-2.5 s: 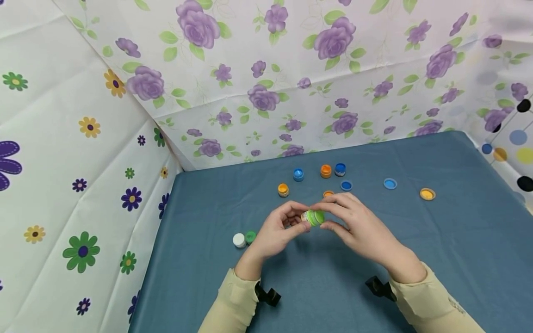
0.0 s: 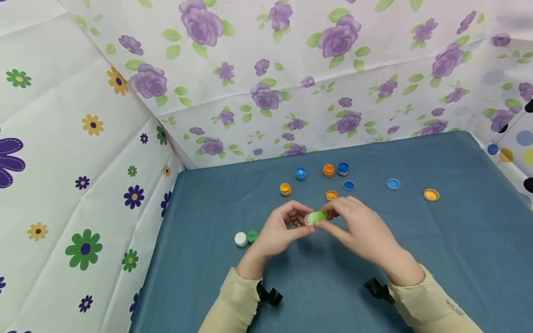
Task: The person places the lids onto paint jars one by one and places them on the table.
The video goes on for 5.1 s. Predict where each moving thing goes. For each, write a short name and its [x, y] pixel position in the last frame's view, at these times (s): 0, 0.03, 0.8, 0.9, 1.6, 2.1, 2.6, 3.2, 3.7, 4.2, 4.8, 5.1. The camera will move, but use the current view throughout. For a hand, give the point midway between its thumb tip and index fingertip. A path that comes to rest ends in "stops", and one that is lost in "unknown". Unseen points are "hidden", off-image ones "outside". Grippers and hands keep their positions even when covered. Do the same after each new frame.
light green paint jar: [311, 219] [311, 219] [310, 219] [310, 219] [308, 219] [309, 220] [304, 217] [269, 209] [263, 226] [264, 234] stops
light green jar lid: [321, 216] [321, 217] [319, 218] [318, 217] [315, 215] [315, 218] [305, 215] [267, 207] [262, 223] [263, 232] stops
left hand: [309, 219] [310, 220] [307, 218] [307, 219] [308, 222] [306, 220] [303, 216] [270, 206] [264, 222] [265, 231] stops
right hand: [314, 220] [315, 221] [311, 219] [311, 218] [309, 218] [309, 219] [313, 212] [332, 211] [346, 213] [349, 216] [348, 219] [349, 221]

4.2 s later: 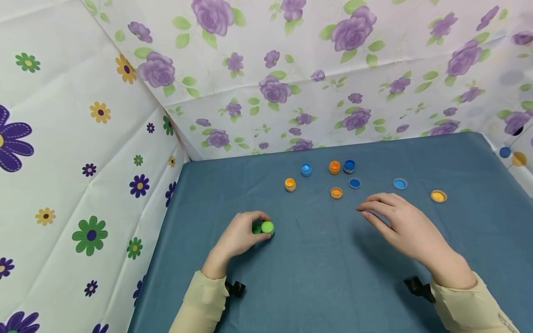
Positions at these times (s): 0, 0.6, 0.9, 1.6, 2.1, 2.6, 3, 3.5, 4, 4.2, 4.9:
yellow paint jar: [290, 185] [290, 185] [290, 185] [290, 185] [290, 185] [290, 185] [291, 185] [292, 177] [291, 195] [294, 201] [308, 206]
left hand: [268, 226] [269, 230] [268, 230] [277, 202] [282, 181] [285, 181] [289, 182] [291, 175] [291, 192] [291, 199] [303, 204]
right hand: [355, 214] [353, 218] [354, 219] [363, 224] [371, 230] [370, 228] [371, 228] [384, 222] [427, 192] [426, 193] [387, 181]

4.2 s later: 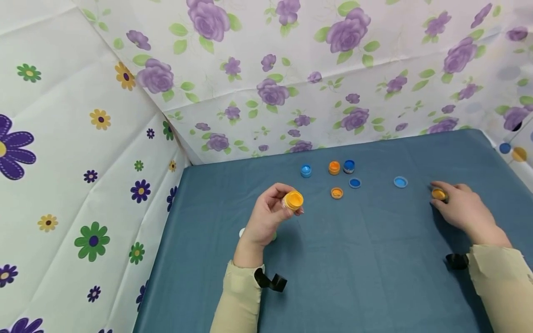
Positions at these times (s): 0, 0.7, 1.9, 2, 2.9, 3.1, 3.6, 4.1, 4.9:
yellow paint jar: [292, 202] [306, 206] [320, 209] [320, 209] [321, 214] [318, 213] [320, 212] [326, 215] [322, 211]
yellow jar lid: [439, 194] hidden [333, 208] [333, 208] [334, 212] [330, 210] [332, 209] [338, 214] [332, 208]
left hand: [290, 200] [303, 205] [315, 210] [315, 211] [316, 215] [315, 214] [316, 213] [322, 217] [318, 212]
right hand: [426, 191] [387, 180] [325, 208] [325, 208] [326, 220] [326, 216] [323, 214] [330, 213] [324, 212]

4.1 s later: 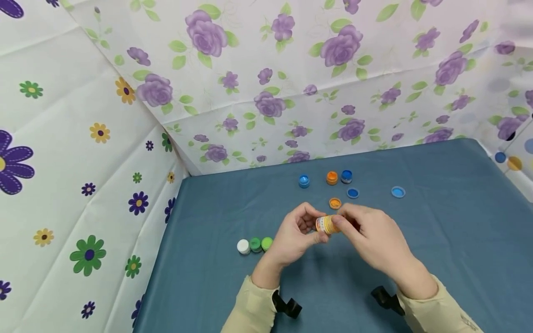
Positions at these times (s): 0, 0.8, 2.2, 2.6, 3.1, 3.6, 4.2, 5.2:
yellow paint jar: [323, 225] [319, 220] [324, 222] [320, 222] [289, 215] [282, 232] [283, 243] [280, 245]
yellow jar lid: [333, 224] [329, 218] [333, 216] [327, 218] [289, 211] [281, 230] [282, 241] [279, 242]
left hand: [319, 226] [315, 221] [326, 222] [324, 220] [290, 213] [283, 230] [284, 241] [282, 244]
right hand: [327, 222] [321, 222] [328, 222] [325, 222] [347, 215] [360, 219] [358, 223] [356, 224]

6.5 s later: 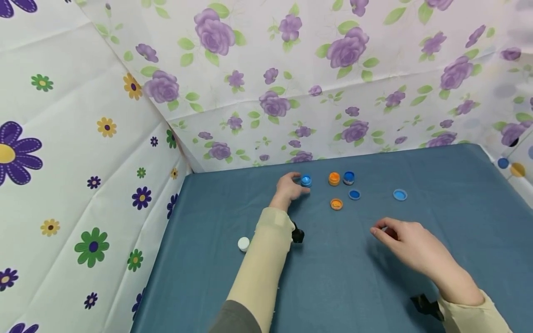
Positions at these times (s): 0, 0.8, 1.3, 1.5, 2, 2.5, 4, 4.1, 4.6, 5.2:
light blue paint jar: [306, 181] [306, 183] [308, 178] [308, 182] [294, 204] [293, 213] [300, 217] [300, 217] [308, 220] [310, 224]
light blue jar lid: [400, 194] [400, 194] [400, 194] [400, 194] [400, 194] [400, 194] hidden hidden [327, 216] [319, 223]
left hand: [300, 181] [303, 184] [308, 178] [308, 182] [296, 202] [291, 213] [298, 217] [298, 217] [303, 220] [307, 223]
right hand: [362, 229] [363, 229] [365, 229] [366, 229] [372, 222] [382, 215] unknown

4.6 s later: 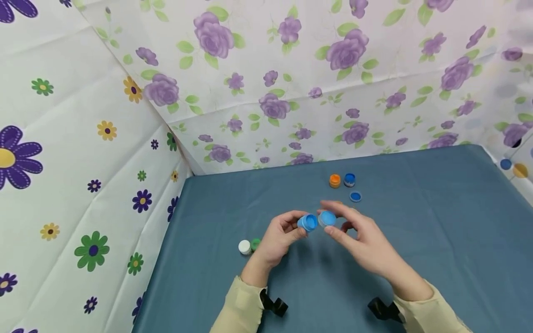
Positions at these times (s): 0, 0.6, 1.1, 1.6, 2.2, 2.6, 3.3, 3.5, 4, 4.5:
light blue paint jar: [308, 223] [310, 227] [313, 231] [309, 228] [314, 236] [310, 231] [314, 229] [316, 232] [302, 232] [296, 244]
light blue jar lid: [327, 218] [319, 225] [322, 229] [316, 227] [322, 239] [318, 233] [319, 225] [318, 230] [302, 230] [296, 241]
left hand: [304, 223] [308, 225] [313, 232] [308, 226] [312, 233] [308, 228] [315, 230] [318, 232] [305, 231] [297, 242]
right hand: [319, 215] [312, 224] [317, 235] [316, 222] [322, 237] [313, 232] [313, 228] [314, 226] [339, 213] [343, 217]

